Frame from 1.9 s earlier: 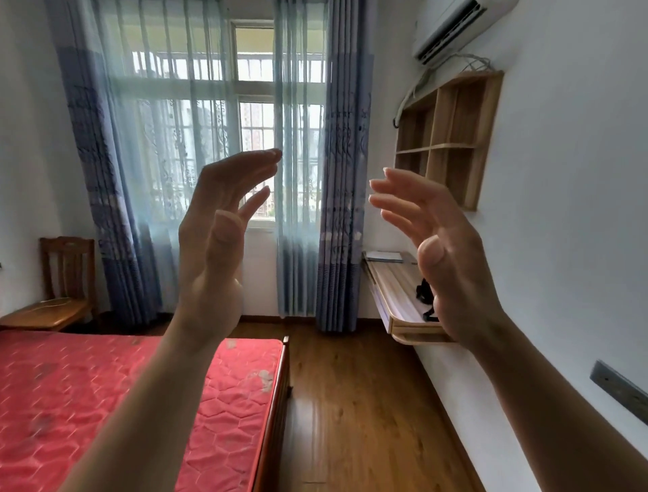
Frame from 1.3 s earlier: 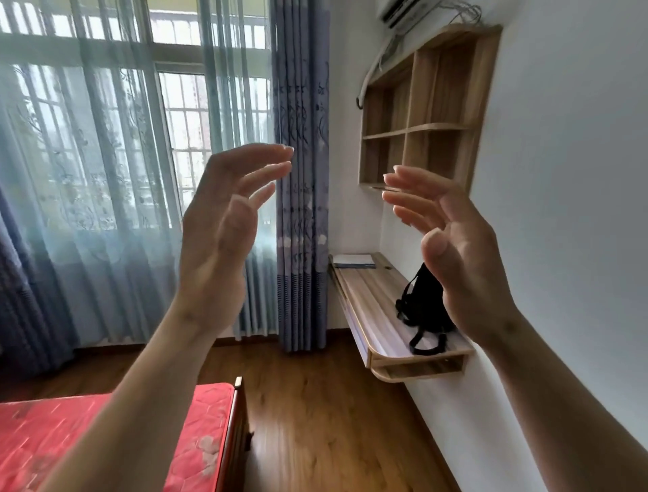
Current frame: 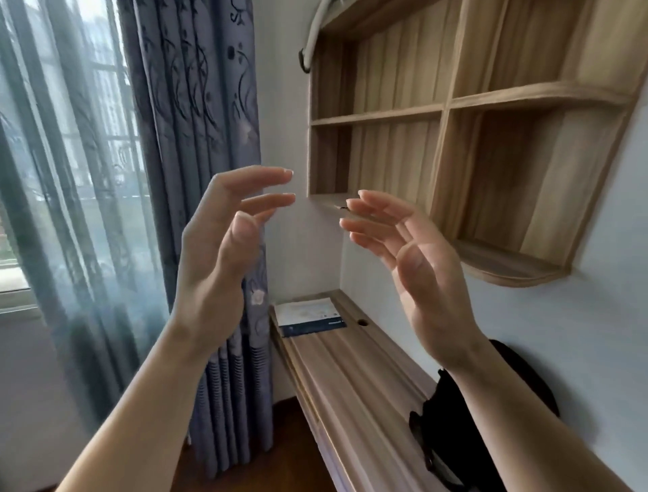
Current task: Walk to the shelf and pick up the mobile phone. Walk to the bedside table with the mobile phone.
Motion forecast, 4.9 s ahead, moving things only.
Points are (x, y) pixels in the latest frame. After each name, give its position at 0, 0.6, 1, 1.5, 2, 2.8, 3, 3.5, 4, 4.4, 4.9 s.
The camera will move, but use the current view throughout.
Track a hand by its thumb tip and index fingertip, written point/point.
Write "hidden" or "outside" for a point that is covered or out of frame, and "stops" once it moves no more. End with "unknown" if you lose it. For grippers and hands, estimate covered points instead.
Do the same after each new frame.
black mobile phone: (345, 208) (345, 208) (345, 208) (415, 229) (348, 193) (78, 218) (3, 235) outside outside outside hidden
left hand: (247, 194)/(282, 166) (331, 160)/(348, 157) (372, 174)/(386, 176) (409, 226)/(417, 219) (361, 200)/(367, 195) (57, 204)/(60, 201) outside outside outside outside unknown
right hand: (402, 235)/(361, 190) (379, 174)/(386, 166) (390, 187)/(398, 179) (409, 232)/(398, 252) (361, 214)/(358, 215) (78, 200)/(83, 204) (1, 211)/(7, 215) outside outside outside outside

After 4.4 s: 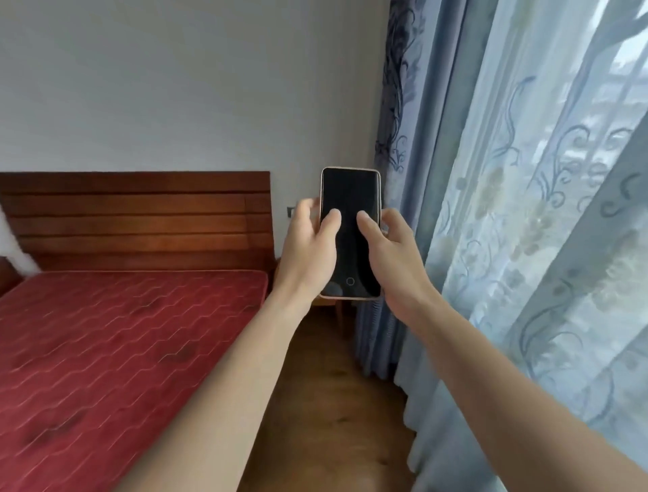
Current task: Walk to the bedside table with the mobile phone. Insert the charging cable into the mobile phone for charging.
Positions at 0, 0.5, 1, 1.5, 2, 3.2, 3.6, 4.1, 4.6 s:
black mobile phone: (350, 233) (327, 171) (305, 158) (306, 149) (319, 182) (329, 257) (328, 265) (322, 270) (321, 272)
left hand: (333, 206)/(332, 200) (316, 157)/(309, 142) (297, 146)/(293, 140) (299, 142)/(305, 138) (315, 175)/(317, 178) (323, 268)/(321, 263) (320, 267)/(320, 268) (307, 271)/(304, 267) (310, 270)/(308, 271)
right hand: (361, 209)/(360, 221) (334, 158)/(333, 166) (309, 149)/(303, 157) (308, 144)/(305, 146) (319, 175)/(316, 180) (330, 250)/(330, 257) (328, 258)/(329, 265) (320, 265)/(328, 269) (314, 271)/(322, 276)

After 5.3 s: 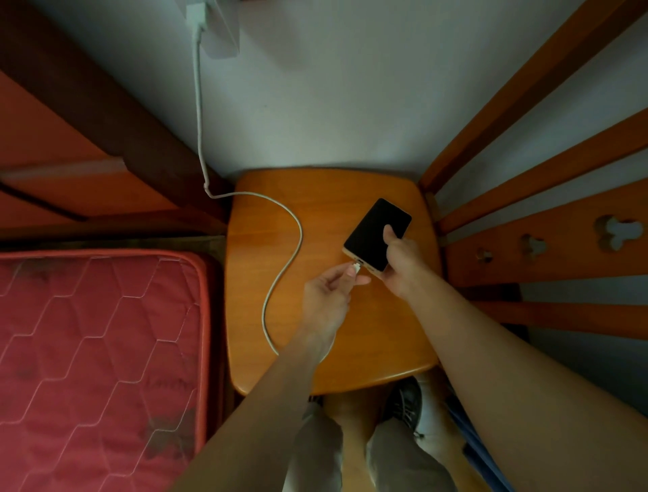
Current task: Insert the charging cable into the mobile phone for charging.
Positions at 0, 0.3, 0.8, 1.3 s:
left hand: (351, 266)/(357, 265) (347, 267)/(354, 263) (351, 273)/(358, 277) (382, 293)/(362, 313)
right hand: (384, 230)/(375, 235) (382, 230)/(374, 235) (380, 233)/(374, 235) (372, 257)/(392, 245)

